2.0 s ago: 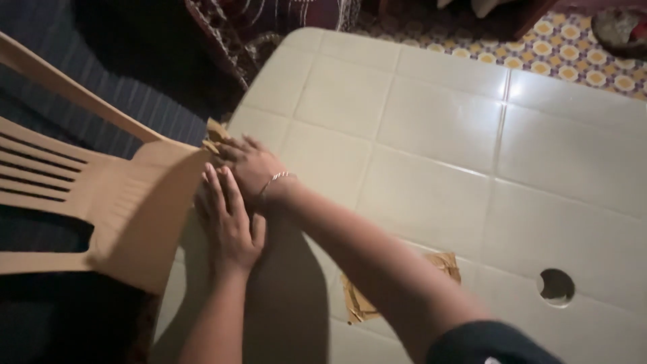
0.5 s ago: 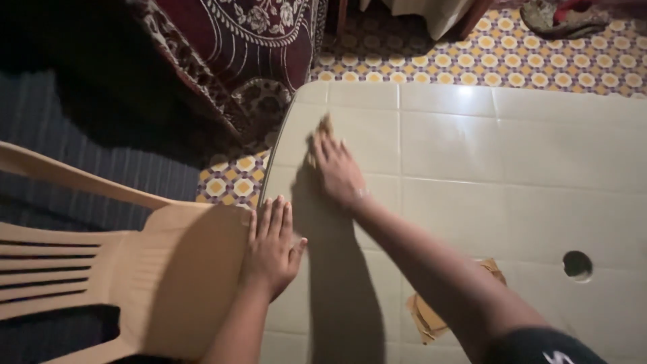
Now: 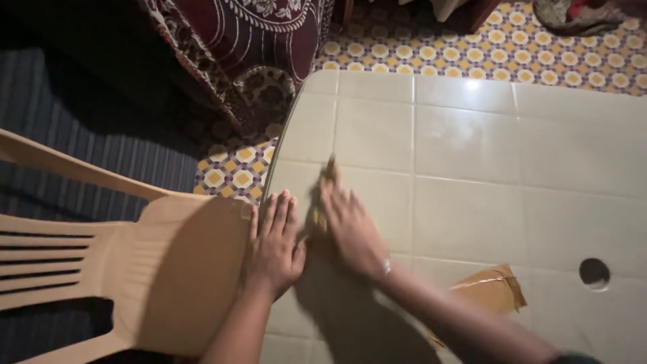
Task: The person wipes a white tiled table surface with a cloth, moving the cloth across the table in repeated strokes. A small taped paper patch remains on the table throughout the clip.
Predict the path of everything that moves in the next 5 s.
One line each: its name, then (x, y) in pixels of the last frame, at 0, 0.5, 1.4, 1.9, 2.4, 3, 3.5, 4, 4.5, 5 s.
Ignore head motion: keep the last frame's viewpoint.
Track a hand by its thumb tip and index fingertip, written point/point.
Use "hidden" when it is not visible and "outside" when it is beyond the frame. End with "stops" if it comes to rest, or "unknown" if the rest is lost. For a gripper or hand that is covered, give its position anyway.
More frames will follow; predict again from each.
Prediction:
yellow-brown wiping cloth: (327, 192) (324, 106) (450, 145) (319, 261) (525, 196) (531, 191) stops
left hand: (304, 239)/(291, 196) (304, 233)/(291, 197) (312, 240)/(297, 199) (307, 232)/(297, 193) (314, 233)/(306, 195) (319, 231)/(311, 192) stops
right hand: (326, 231)/(328, 185) (315, 124)/(325, 93) (453, 158)/(457, 134) (315, 310)/(317, 262) (517, 211)/(533, 184) (517, 208)/(533, 183) stops

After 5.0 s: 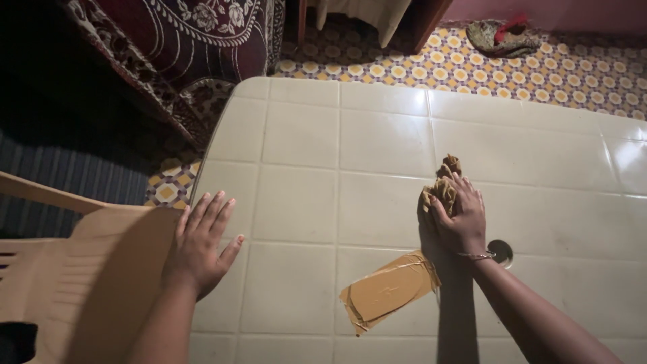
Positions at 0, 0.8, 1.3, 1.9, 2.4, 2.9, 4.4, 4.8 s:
yellow-brown wiping cloth: (443, 186) (439, 183) (444, 181) (307, 233) (329, 279) (360, 354) (326, 214) outside
left hand: (239, 238)/(231, 199) (238, 238)/(229, 199) (240, 235)/(229, 195) (259, 206)/(241, 193) (361, 281)/(329, 250) (388, 347)/(349, 316) (344, 191)/(332, 165) outside/(387, 352)
right hand: (434, 201)/(446, 179) (431, 198)/(442, 174) (430, 194)/(445, 172) (296, 278)/(303, 227) (448, 209)/(472, 168) (451, 210)/(474, 171) (456, 208)/(480, 169) (456, 204)/(482, 166)

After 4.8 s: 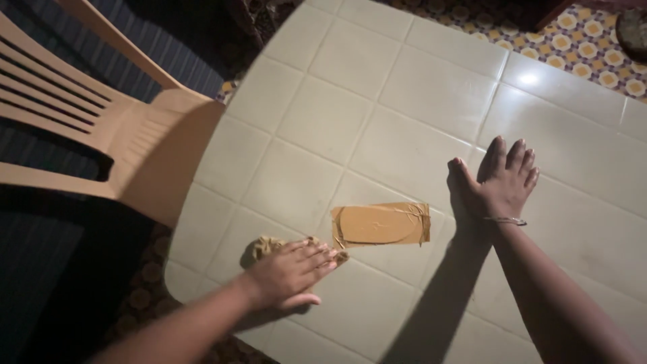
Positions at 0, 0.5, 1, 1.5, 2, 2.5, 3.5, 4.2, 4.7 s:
yellow-brown wiping cloth: (288, 255) (338, 177) (388, 165) (285, 257) (389, 271) (273, 158) (258, 133) (235, 227) (243, 145)
left hand: (321, 294)/(330, 251) (354, 204)/(377, 188) (426, 165)/(435, 141) (297, 286)/(318, 250) (414, 293)/(435, 275) (289, 157)/(273, 128) (263, 121)/(240, 101) (245, 228)/(233, 196) (249, 146)/(227, 129)

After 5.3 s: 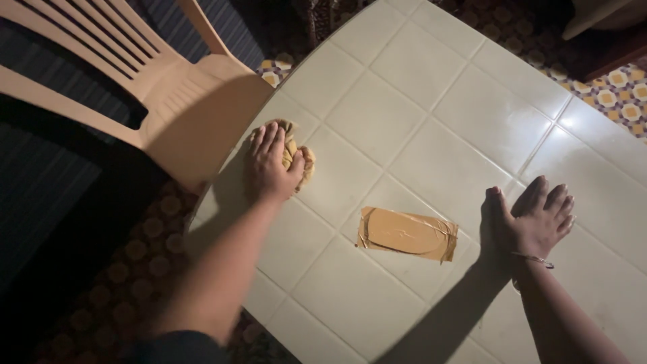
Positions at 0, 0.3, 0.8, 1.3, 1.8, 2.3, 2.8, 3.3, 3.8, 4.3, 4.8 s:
yellow-brown wiping cloth: (289, 156) (291, 155) (292, 153) (293, 152) (294, 149) (298, 153) (305, 111) (265, 227) (314, 83) (241, 221) (291, 98)
left hand: (300, 154)/(282, 128) (301, 152)/(284, 128) (301, 150)/(283, 126) (303, 150)/(284, 126) (302, 148)/(285, 124) (307, 151)/(290, 126) (309, 110)/(295, 84) (276, 235)/(273, 203) (321, 73)/(307, 50) (253, 232)/(260, 199) (305, 102)/(280, 59)
right hand: (493, 193)/(548, 178) (494, 193)/(547, 177) (494, 193)/(546, 176) (497, 195)/(548, 179) (495, 194)/(547, 178) (497, 198)/(546, 185) (504, 197)/(554, 182) (508, 189)/(561, 176) (511, 192)/(566, 177) (513, 199)/(564, 185) (509, 198)/(559, 184)

